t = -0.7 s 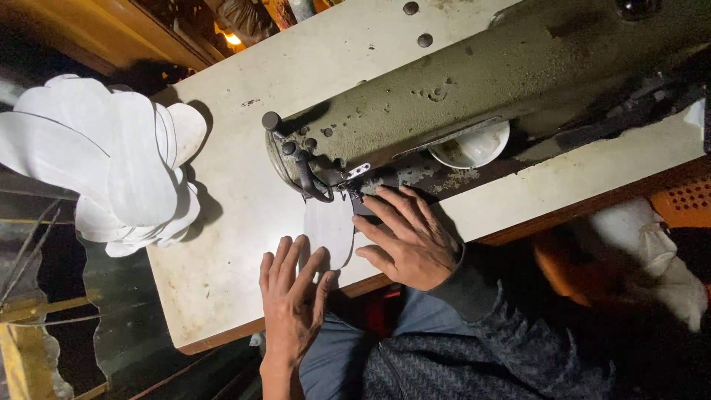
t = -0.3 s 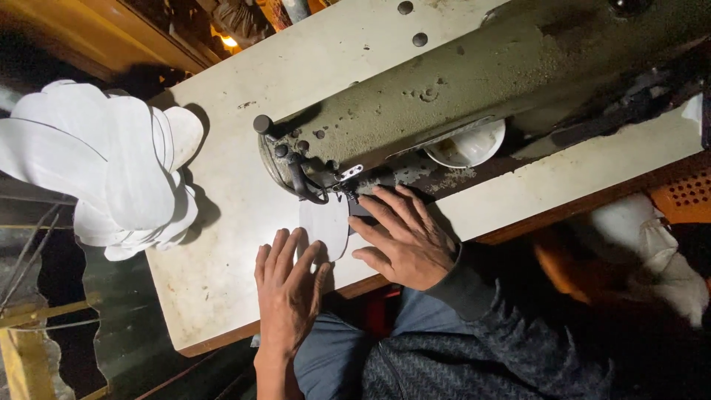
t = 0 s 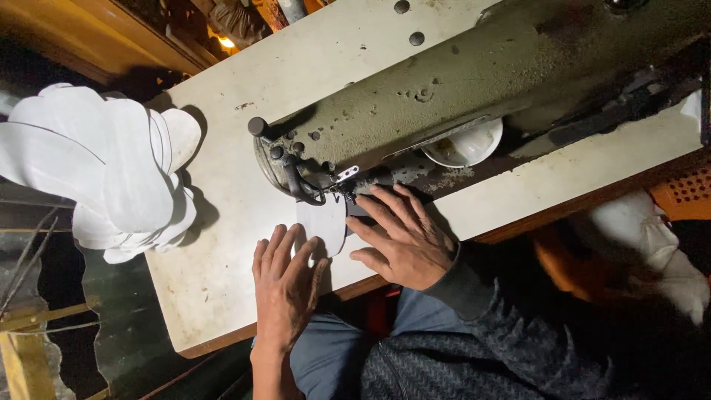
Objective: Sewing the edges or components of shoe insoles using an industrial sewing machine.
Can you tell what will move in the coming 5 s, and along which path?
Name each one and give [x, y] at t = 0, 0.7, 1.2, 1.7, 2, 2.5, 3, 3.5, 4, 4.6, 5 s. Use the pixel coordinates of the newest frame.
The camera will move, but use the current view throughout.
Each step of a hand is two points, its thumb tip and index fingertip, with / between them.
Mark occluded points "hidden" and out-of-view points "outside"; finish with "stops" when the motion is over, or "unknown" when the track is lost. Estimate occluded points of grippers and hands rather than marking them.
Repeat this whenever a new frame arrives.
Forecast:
white shoe insole: [312, 197] [305, 181] [301, 175] [294, 172] [287, 174] [288, 177] [289, 178] [283, 192] [287, 215] [306, 237] [335, 234]
left hand: [324, 263]/[316, 241] [324, 253]/[315, 231] [325, 245]/[313, 221] [332, 231]/[317, 216] [337, 231]/[315, 211] [336, 227]/[311, 208] [338, 223]/[311, 196] [338, 229]/[312, 198] [345, 234]/[324, 206] [360, 244]/[330, 212] [392, 262]/[362, 229]
right hand: [352, 255]/[348, 220] [349, 258]/[347, 217] [349, 259]/[348, 217] [349, 259]/[346, 218] [365, 268]/[364, 235] [566, 263]/[558, 246] outside outside [514, 238]/[510, 238] [433, 259]/[441, 244] [451, 266]/[461, 273]

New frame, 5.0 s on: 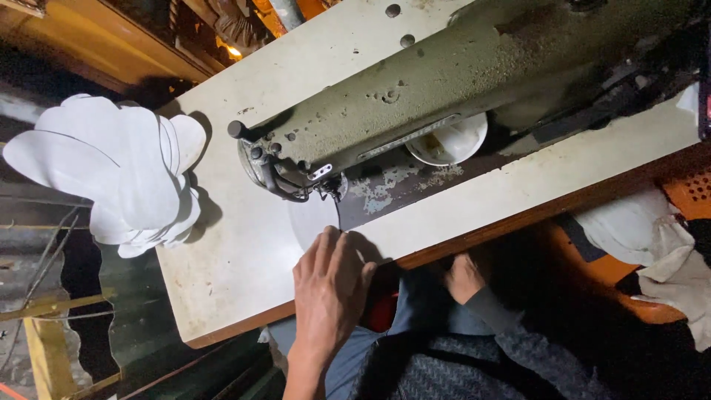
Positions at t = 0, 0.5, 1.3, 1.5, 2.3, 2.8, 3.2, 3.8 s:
white shoe insole: [320, 238] [339, 228] [351, 213] [341, 208] [311, 205] [305, 192] [308, 187] [302, 188]
stack of white insoles: [117, 172] [117, 172] [117, 172] [117, 172] [117, 172] [129, 174] [132, 168] [224, 290]
left hand: [373, 266]/[345, 233] [368, 273]/[350, 245] [383, 271]/[353, 236] [378, 258]/[347, 232] [167, 268]/[133, 259] [106, 231]/[102, 250] [120, 207]/[109, 240] [210, 350]/[202, 338]
right hand: [448, 270]/[458, 277] [474, 249]/[485, 244] [524, 205]/[521, 206] [504, 227]/[507, 234] [354, 274]/[349, 238] [332, 277]/[331, 244] [334, 272]/[332, 244] [310, 376]/[306, 332]

